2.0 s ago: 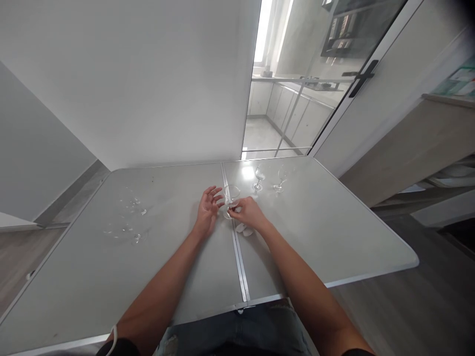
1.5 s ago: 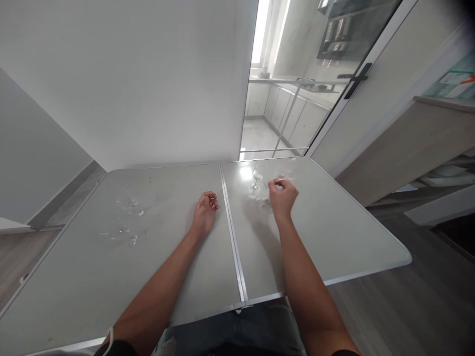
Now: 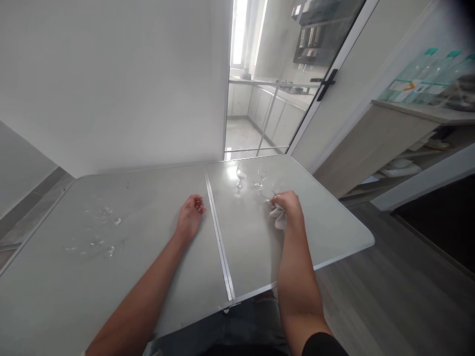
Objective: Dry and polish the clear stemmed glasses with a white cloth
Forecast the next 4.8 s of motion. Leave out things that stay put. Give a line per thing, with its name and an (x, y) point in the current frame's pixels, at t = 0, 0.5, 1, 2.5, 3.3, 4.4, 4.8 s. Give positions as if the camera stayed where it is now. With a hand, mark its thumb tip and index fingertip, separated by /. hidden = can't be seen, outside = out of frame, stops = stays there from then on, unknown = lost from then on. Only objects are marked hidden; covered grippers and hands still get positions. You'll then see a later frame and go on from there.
white cloth: (278, 217) (279, 219) (282, 226) (140, 232) (183, 225) (207, 217) (202, 202)
clear stemmed glass: (91, 246) (91, 246) (91, 246) (73, 255) (179, 196) (190, 206) (187, 203)
left hand: (193, 199)/(199, 200) (194, 200)/(200, 200) (194, 200)/(200, 201) (179, 200)/(183, 209) (188, 202)/(191, 196) (183, 200)/(192, 199) (176, 200)/(187, 197)
right hand: (274, 204)/(275, 202) (272, 205)/(274, 202) (268, 218)/(276, 220) (68, 275)/(49, 252) (177, 198)/(184, 202) (205, 204)/(211, 202) (202, 207)/(205, 197)

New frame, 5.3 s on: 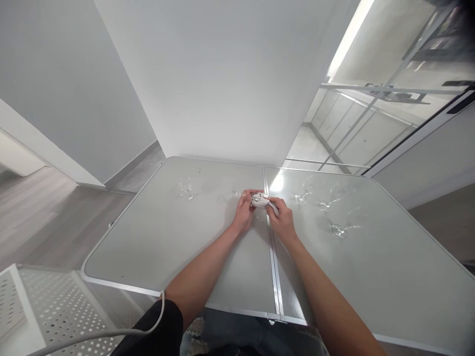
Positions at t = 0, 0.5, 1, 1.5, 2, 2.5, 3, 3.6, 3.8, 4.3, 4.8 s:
white cloth: (262, 202) (265, 211) (263, 208) (261, 205) (264, 209) (259, 206) (262, 204) (263, 202) (262, 206) (259, 202) (285, 205)
clear stemmed glass: (252, 199) (252, 200) (246, 201) (252, 198) (253, 199) (253, 197) (255, 196) (256, 197) (254, 197) (252, 196) (266, 200)
left hand: (248, 192)/(257, 194) (246, 191)/(253, 195) (243, 192)/(247, 197) (248, 192)/(250, 191) (251, 193)/(253, 191) (255, 195)/(256, 190) (253, 194)/(255, 188) (253, 194)/(255, 189) (253, 194)/(251, 188) (252, 193)/(252, 189) (259, 199)/(260, 195)
right hand: (267, 206)/(266, 201) (268, 210)/(272, 209) unknown

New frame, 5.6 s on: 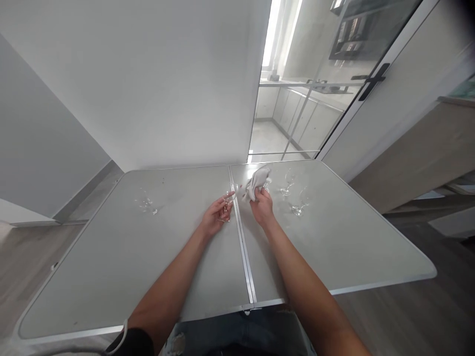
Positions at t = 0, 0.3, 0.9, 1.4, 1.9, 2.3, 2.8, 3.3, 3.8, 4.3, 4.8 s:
white cloth: (257, 182) (238, 192) (234, 207) (248, 203) (244, 197) (239, 197) (240, 197) (240, 203) (240, 204) (242, 196) (241, 198)
left hand: (228, 204)/(234, 194) (225, 205)/(233, 197) (220, 202)/(227, 193) (225, 204)/(232, 195) (234, 208)/(236, 201) (235, 209)/(236, 210) (235, 208)/(234, 211) (233, 214)/(235, 220) (237, 215)/(236, 221) (237, 209)/(235, 216) (237, 209)/(236, 216)
right hand: (255, 187)/(252, 184) (246, 191)/(249, 197) (230, 216)/(228, 202) (257, 186)/(253, 193) (245, 192)/(242, 191) (238, 199)/(238, 188) (233, 202)/(238, 190) (240, 210)/(237, 194) (238, 204)/(239, 191) (233, 202)/(242, 188) (233, 202)/(242, 188)

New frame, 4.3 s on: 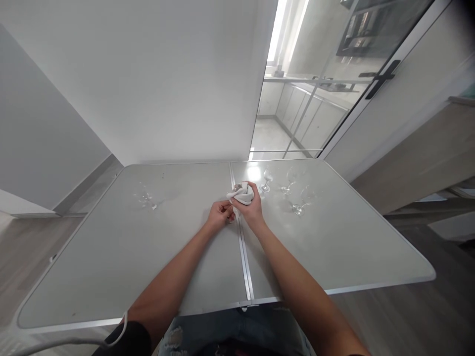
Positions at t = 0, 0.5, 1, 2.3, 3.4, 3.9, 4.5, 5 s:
white cloth: (243, 194) (242, 195) (238, 200) (235, 200) (239, 195) (230, 207) (230, 211) (234, 207)
clear stemmed glass: (238, 196) (238, 197) (234, 200) (231, 207) (232, 198) (223, 197) stops
left hand: (237, 206)/(235, 213) (237, 207)/(235, 213) (232, 203)/(229, 214) (225, 198)/(231, 189) (235, 205)/(232, 190) (224, 201)/(220, 185) (210, 192)/(215, 187) (219, 195)/(221, 189)
right hand: (233, 199)/(243, 185) (233, 199)/(243, 185) (238, 197)/(233, 192) (235, 194)/(232, 191) (244, 189)/(239, 185) (226, 205)/(225, 200) (226, 210)/(225, 207) (231, 203)/(229, 201)

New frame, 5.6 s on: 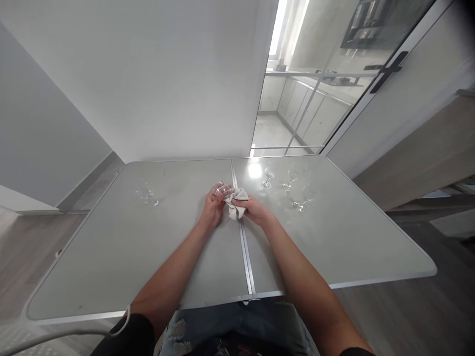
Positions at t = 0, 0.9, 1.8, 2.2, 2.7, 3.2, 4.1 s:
white cloth: (237, 204) (243, 194) (235, 197) (236, 198) (236, 201) (236, 205) (282, 211)
clear stemmed glass: (224, 193) (220, 196) (215, 195) (215, 195) (213, 194) (226, 196) (271, 204)
left hand: (223, 193)/(222, 185) (230, 197)/(219, 189) (225, 194)/(216, 192) (225, 194)/(216, 192) (224, 192)/(215, 191) (236, 202)/(229, 191) (230, 196)/(230, 194)
right hand: (232, 202)/(228, 200) (237, 193)/(235, 192) (230, 198)/(230, 198) (232, 197)/(233, 199) (232, 205)/(232, 203) (239, 204)/(234, 201) (279, 206)/(283, 213)

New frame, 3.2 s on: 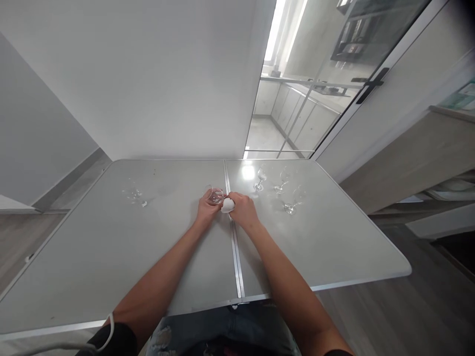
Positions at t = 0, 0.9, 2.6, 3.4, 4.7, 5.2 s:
white cloth: (228, 207) (272, 213) (199, 185) hidden (220, 205) (218, 205)
clear stemmed glass: (217, 198) (262, 207) (264, 198) stops
clear stemmed glass: (135, 196) (135, 196) (181, 178) (210, 193) stops
left hand: (227, 204)/(220, 193) (222, 198)/(221, 196) (210, 193)/(210, 191) (203, 189)/(205, 187) (205, 191)/(208, 188) (206, 191)/(209, 189)
right hand: (231, 206)/(225, 203) (269, 208)/(273, 215) (195, 190)/(193, 182) unknown

